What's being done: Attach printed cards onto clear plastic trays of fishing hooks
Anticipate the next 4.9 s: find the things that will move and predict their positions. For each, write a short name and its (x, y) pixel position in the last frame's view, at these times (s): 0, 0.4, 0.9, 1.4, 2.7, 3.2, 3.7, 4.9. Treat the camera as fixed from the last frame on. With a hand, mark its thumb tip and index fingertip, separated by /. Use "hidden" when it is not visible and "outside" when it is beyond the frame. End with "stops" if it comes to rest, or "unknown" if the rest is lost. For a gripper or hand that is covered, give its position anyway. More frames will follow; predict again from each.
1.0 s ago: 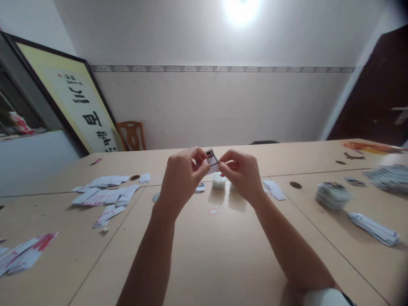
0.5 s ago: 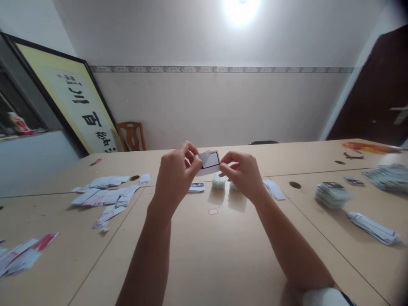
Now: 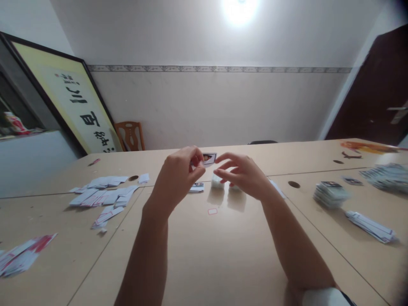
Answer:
black printed sticker card: (208, 159) (216, 169) (211, 166) (206, 160) (214, 160) (222, 174) (214, 171) (207, 167)
white backing paper with black outline: (209, 164) (217, 175) (215, 175) (218, 172) (236, 180) (237, 197) (238, 191) (262, 190)
left hand: (200, 165)/(201, 167) (204, 168)/(205, 170) (199, 164)/(199, 166) (194, 161)/(193, 162) (200, 160)/(200, 162) (215, 167)/(209, 173) (213, 174)/(200, 177) (210, 169)/(208, 169)
right hand: (214, 173)/(215, 168) (219, 168)/(219, 169) (226, 172)/(227, 175) (230, 173)/(231, 177) (250, 179)/(253, 185) (248, 188)/(247, 190) (254, 182)/(253, 185) (245, 171)/(247, 176)

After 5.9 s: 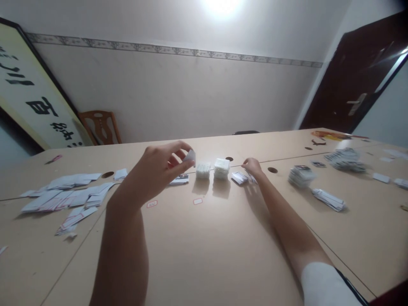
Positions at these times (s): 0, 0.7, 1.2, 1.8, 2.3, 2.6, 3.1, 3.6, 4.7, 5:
black printed sticker card: (189, 157) (212, 156) (226, 145) (226, 146) (230, 132) (235, 119) (233, 122) (242, 122) (223, 145) (219, 147)
clear plastic tray of fishing hooks: (222, 163) (222, 163) (222, 163) (221, 164) (218, 152) (203, 142) (190, 150) (197, 152) (205, 156) (206, 157)
left hand: (194, 161)/(191, 160) (210, 161)/(203, 156) (225, 166)/(216, 152) (205, 157)/(200, 143) (205, 156)/(194, 138) (207, 153)/(199, 133) (192, 150)/(190, 135) (201, 151)/(196, 134) (206, 154)/(205, 140) (202, 145)/(208, 138)
right hand: (240, 164)/(242, 164) (212, 149)/(210, 154) (228, 143)/(230, 141) (219, 168)/(227, 143) (213, 159)/(236, 130) (197, 155)/(248, 117) (230, 124)/(235, 106) (244, 124)/(238, 112) (218, 140)/(220, 139) (211, 141)/(215, 141)

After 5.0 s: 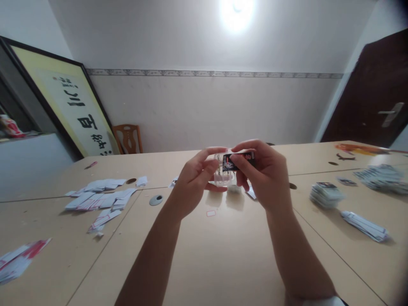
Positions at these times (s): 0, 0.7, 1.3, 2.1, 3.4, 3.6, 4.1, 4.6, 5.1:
clear plastic tray of fishing hooks: (226, 169) (232, 173) stops
left hand: (223, 159)/(227, 152) (224, 158)/(228, 160) (224, 159)/(223, 160) stops
right hand: (231, 156)/(234, 155) (234, 159)/(235, 162) stops

